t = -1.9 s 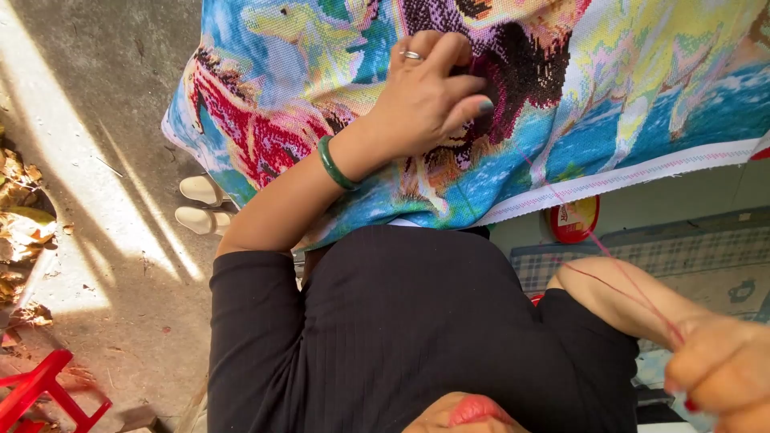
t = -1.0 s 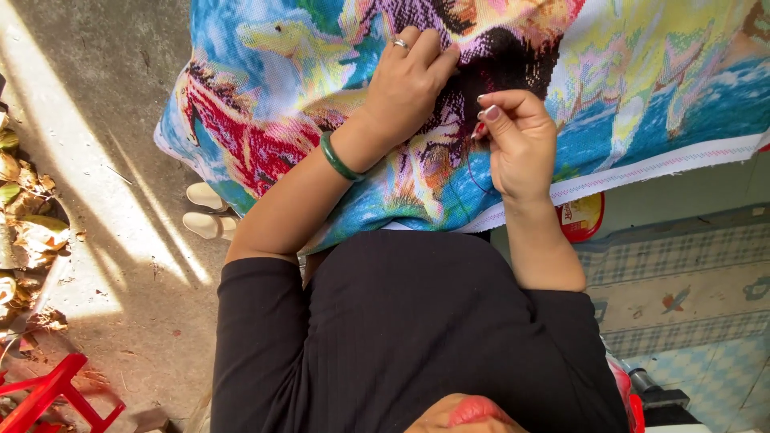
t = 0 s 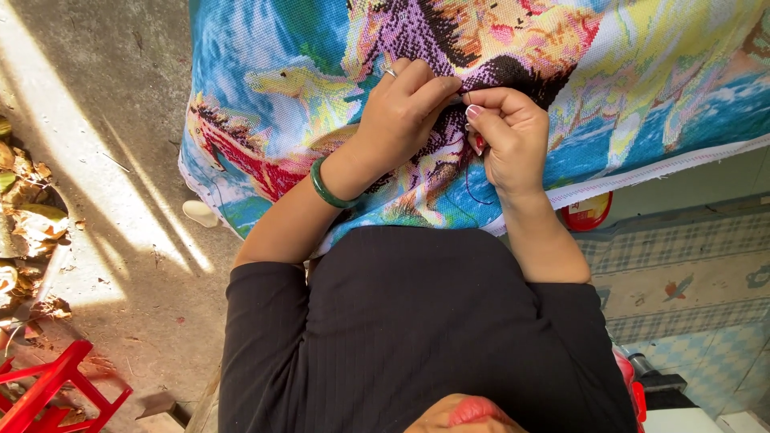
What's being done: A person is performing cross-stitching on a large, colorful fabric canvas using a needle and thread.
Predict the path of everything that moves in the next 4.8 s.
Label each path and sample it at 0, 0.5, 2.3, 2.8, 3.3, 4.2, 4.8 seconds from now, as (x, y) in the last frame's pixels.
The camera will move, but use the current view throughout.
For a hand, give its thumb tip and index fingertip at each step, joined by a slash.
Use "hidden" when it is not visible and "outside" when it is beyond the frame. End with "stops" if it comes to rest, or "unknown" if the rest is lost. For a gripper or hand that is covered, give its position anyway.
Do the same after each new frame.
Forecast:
needle with magenta thread: (466, 101) (470, 100) (470, 85) (565, 124) (687, 173) (467, 96) (465, 92)
left hand: (452, 88)/(453, 81) (450, 88)/(453, 83) (412, 114)/(432, 97) (440, 106)/(444, 77) (449, 127)/(432, 124) (447, 81)/(449, 88) (438, 76)/(452, 83)
right hand: (469, 109)/(467, 98) (474, 107)/(470, 99) (489, 66)/(479, 78) unknown

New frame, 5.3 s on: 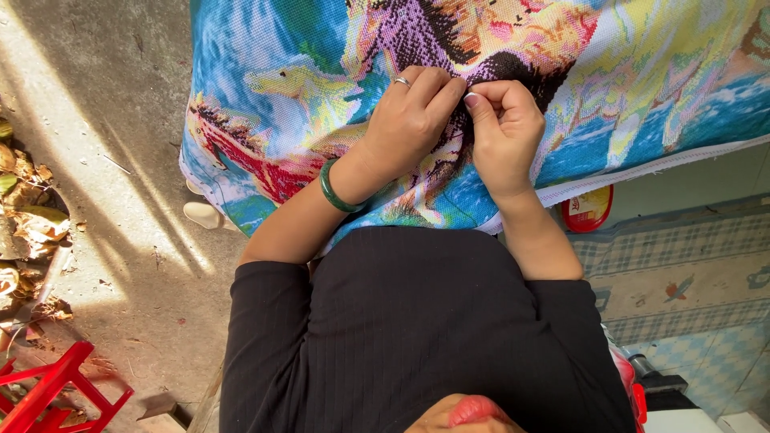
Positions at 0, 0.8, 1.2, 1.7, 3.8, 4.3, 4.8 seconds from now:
needle with magenta thread: (468, 90) (469, 89) (469, 88) (468, 84) hidden hidden (689, 177)
left hand: (445, 81)/(457, 85) (451, 78)/(449, 91) (452, 80)/(450, 94) (453, 83)/(454, 89) (465, 58)/(470, 69) (468, 88)/(462, 43) (460, 94)/(428, 114)
right hand: (472, 92)/(472, 94) (475, 93)/(473, 91) (476, 91)/(475, 92) (473, 82)/(497, 75) unknown

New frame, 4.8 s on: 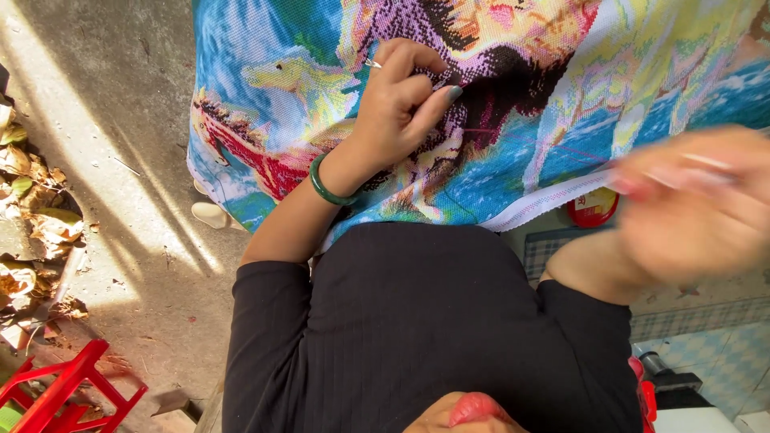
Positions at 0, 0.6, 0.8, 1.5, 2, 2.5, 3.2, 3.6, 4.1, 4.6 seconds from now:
needle with magenta thread: (686, 168) (466, 91) (466, 89) (464, 87) (463, 88) (464, 87) (465, 84) (452, 82) (542, 64) (643, 44)
left hand: (451, 89)/(420, 110) (452, 80)/(448, 73) (452, 81)/(450, 75) (452, 81)/(446, 86) (438, 75)/(448, 82) (440, 74)/(444, 88) (439, 74)/(445, 89) (408, 107)/(432, 84) (398, 104)/(435, 87) (446, 95)/(438, 88)
right hand: (713, 176)/(691, 157) (470, 97)/(469, 92) (469, 94)/(469, 85) (469, 92)/(467, 89) (470, 91)/(468, 87) (471, 88)/(468, 89) (470, 83)/(473, 87) (467, 65)/(466, 74) unknown

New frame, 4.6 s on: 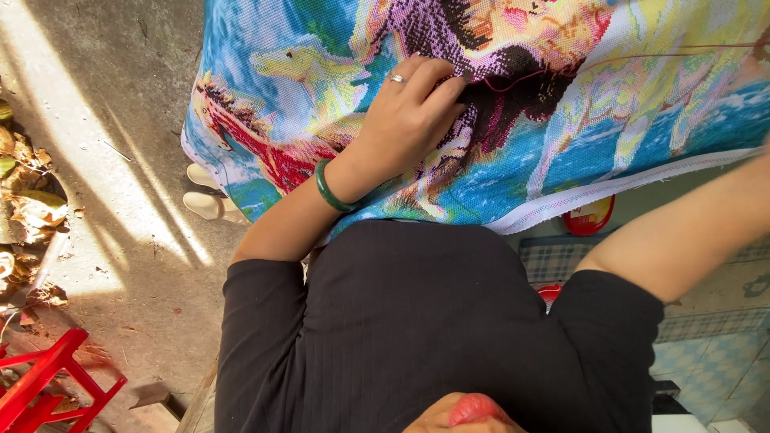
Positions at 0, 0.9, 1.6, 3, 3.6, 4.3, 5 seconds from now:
needle with magenta thread: (662, 55) (479, 87) (480, 87) (671, 112) (482, 93) (480, 92) (474, 88)
left hand: (462, 95)/(456, 88) (455, 72)/(457, 82) (457, 73)/(463, 79) (453, 85)/(454, 89) (465, 83)/(465, 82) stops
right hand: (769, 42)/(752, 48) (486, 91)/(482, 86) (486, 90)/(484, 88) (718, 155)/(676, 145) (487, 98)/(485, 90) (484, 97)/(482, 89) (478, 82)/(516, 59)

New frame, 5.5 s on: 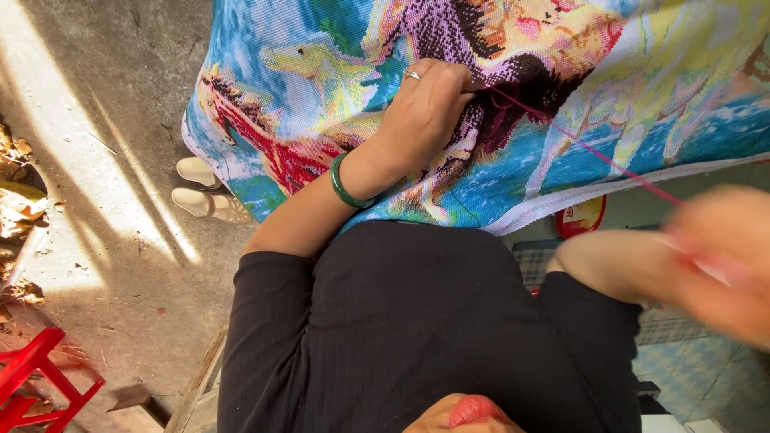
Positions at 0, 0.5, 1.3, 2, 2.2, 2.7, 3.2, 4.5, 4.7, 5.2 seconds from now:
needle with magenta thread: (676, 229) (627, 116) (488, 92) (489, 91) (491, 95) (491, 99) (484, 95) (681, 206) (511, 124) (488, 100)
left hand: (467, 85)/(465, 90) (469, 76)/(465, 72) (467, 85)/(467, 75) (461, 85)/(469, 93) (457, 88)/(468, 95) (465, 90)/(473, 97) (465, 95)/(469, 97) (443, 85)/(462, 102) (477, 87)/(477, 77) (479, 89)/(475, 85)
right hand: (758, 323)/(703, 251) (653, 130)/(635, 123) (495, 96)/(492, 92) (496, 92)/(493, 95) (503, 92)/(499, 93) (496, 95)/(497, 96) (492, 89)/(528, 93) (754, 241)/(724, 240) (519, 122)/(515, 121) (491, 103)/(490, 94)

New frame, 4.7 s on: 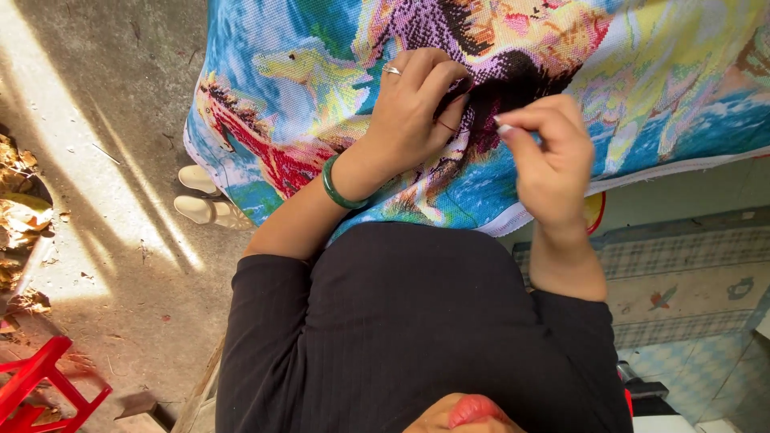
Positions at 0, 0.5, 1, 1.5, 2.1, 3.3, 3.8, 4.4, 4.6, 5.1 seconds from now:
needle with magenta thread: (497, 121) (475, 99) (476, 99) (474, 96) (471, 90) (714, 164) (479, 95) stops
left hand: (461, 87)/(461, 77) (463, 88)/(459, 85) (465, 87)/(461, 86) (455, 84)/(460, 86) (461, 88)/(460, 86) (443, 80)/(450, 109) (461, 82)/(463, 74) (462, 88)/(464, 77) stops
right hand: (505, 120)/(501, 119) (478, 102)/(477, 94) (479, 103)/(477, 96) (479, 100)/(478, 96) (476, 87)/(507, 66) outside/(742, 202) (482, 99)/(483, 91) stops

